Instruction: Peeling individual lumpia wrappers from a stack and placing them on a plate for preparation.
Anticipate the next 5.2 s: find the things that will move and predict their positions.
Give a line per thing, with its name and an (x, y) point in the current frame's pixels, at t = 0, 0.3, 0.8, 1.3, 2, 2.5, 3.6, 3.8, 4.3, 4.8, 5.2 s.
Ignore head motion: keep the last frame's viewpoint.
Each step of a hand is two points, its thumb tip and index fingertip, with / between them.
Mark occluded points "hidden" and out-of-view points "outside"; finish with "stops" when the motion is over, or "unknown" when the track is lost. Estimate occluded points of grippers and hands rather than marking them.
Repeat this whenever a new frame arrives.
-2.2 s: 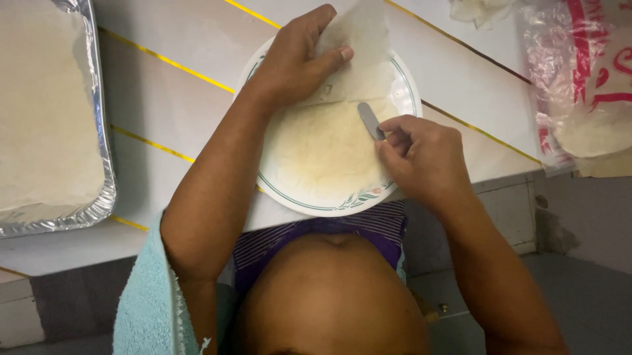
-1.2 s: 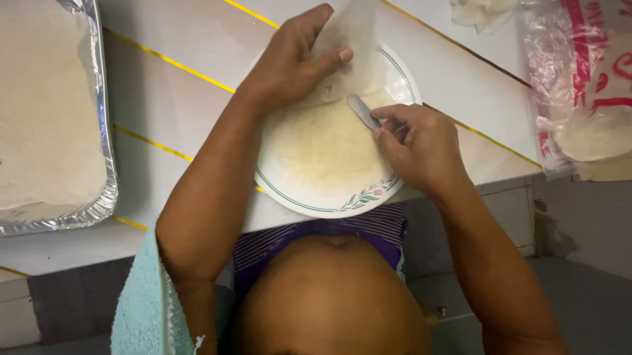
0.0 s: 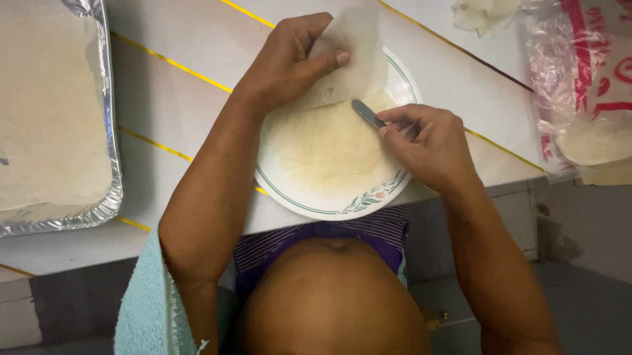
yellow-handled spreader knife: (386, 128) (385, 127) (385, 126) (383, 126) (378, 124) (376, 125) (367, 123) (364, 125) (360, 141) (360, 152) (344, 182)
single thin lumpia wrapper: (351, 57) (348, 55) (347, 56) (347, 56) (338, 54) (338, 53) (333, 53) (334, 53) (335, 50) (334, 49) (355, 79)
left hand: (350, 54)/(327, 61) (347, 49)/(328, 57) (348, 51)/(333, 58) (348, 50)/(338, 57) (344, 46)/(335, 52) (343, 44)/(320, 53) (343, 44)/(323, 55) (342, 42)/(321, 55) (333, 30)/(315, 42) (341, 31)/(321, 39) (366, 69)/(357, 76)
right hand: (387, 131)/(378, 119) (386, 130)/(377, 117) (387, 128)/(378, 115) (383, 129)/(374, 116) (377, 125)/(367, 113) (374, 129)/(366, 114) (363, 123)/(361, 111) (361, 125)/(360, 114) (357, 142)/(356, 134) (354, 155)/(356, 144) (368, 136)/(413, 47)

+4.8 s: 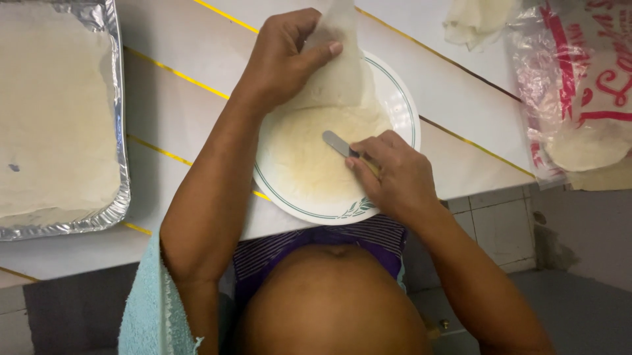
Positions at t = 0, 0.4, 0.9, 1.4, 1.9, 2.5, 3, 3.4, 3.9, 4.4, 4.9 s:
yellow-handled spreader knife: (358, 159) (343, 189) stops
single thin lumpia wrapper: (333, 61) (353, 88) (365, 73) (376, 63) (387, 58) (394, 22) (376, 135) (350, 118) (334, 111) (303, 160) (233, 208)
left hand: (339, 45)/(321, 52) (363, 79)/(355, 86) (330, 80)/(319, 61) (335, 162)/(321, 161) (334, 163)/(322, 162) (332, 162)/(320, 163) (317, 144)/(310, 39) (333, 135)/(340, 78) (310, 137)/(300, 108) (275, 179)/(260, 173) (193, 234)/(187, 229)
right hand: (353, 161)/(354, 150) (365, 143)/(406, 59) (377, 75)/(386, 57) (393, 49)/(399, 47) (402, 41)/(406, 39) outside (383, 98)/(344, 67) (356, 101)/(340, 61) (350, 96)/(352, 78) (331, 145)/(334, 138) (298, 170)/(289, 147)

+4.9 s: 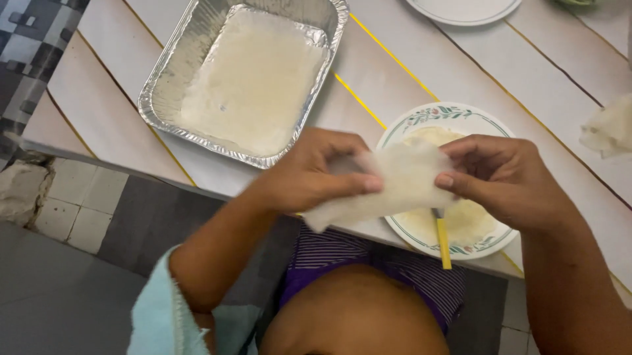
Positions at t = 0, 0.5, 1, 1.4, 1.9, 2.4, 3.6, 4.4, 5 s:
single thin lumpia wrapper: (390, 184) (214, 55) (226, 51) (287, 92) (290, 88) (284, 88) (273, 82) (269, 79) (293, 103)
left hand: (380, 183)/(371, 179) (239, 32)/(226, 17) (272, 16)/(261, 21) (319, 41)/(311, 46) (333, 23)/(320, 38) (319, 32)/(311, 46) (294, 31)/(272, 20) (287, 30)/(273, 17) (319, 49)/(310, 57)
right hand: (439, 182)/(439, 162) (444, 172)/(439, 152) (451, 176)/(448, 158) (452, 185)/(449, 169) (455, 187)/(452, 172) (451, 188)/(449, 173) (451, 186)/(449, 173) stops

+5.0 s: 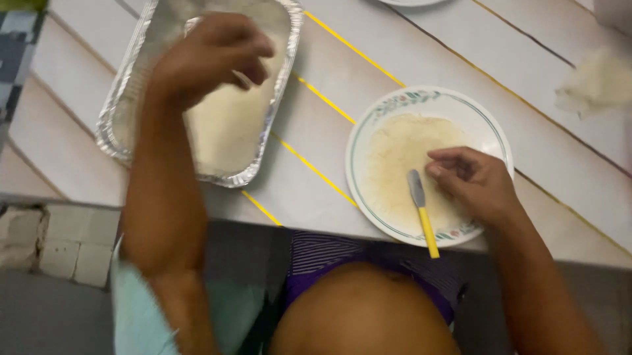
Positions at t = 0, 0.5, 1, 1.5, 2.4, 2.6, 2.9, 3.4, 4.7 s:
yellow-handled spreader knife: (424, 213) (424, 213) (414, 218) (392, 224) (342, 234) (341, 226) (334, 216) (331, 194) (308, 203)
right hand: (431, 170)/(429, 158) (462, 176)/(459, 163) (437, 231)/(443, 213) (429, 240)/(433, 235) (438, 226)/(447, 200) (441, 226)/(449, 198) (437, 226)/(448, 198) (485, 222)/(484, 196) (392, 233)/(399, 220)

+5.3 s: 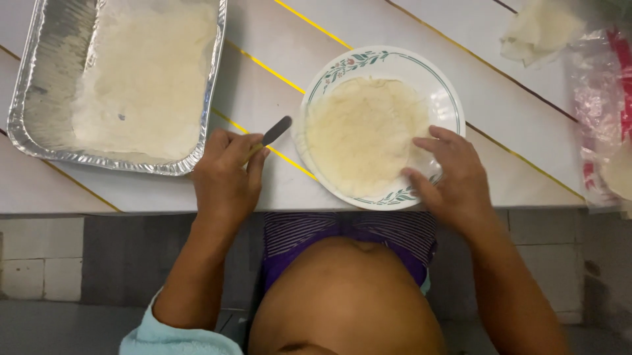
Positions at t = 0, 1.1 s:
yellow-handled spreader knife: (258, 147) (278, 157)
left hand: (264, 150)/(258, 139) (283, 158)/(277, 149)
right hand: (407, 168)/(418, 141) (306, 159)/(313, 125)

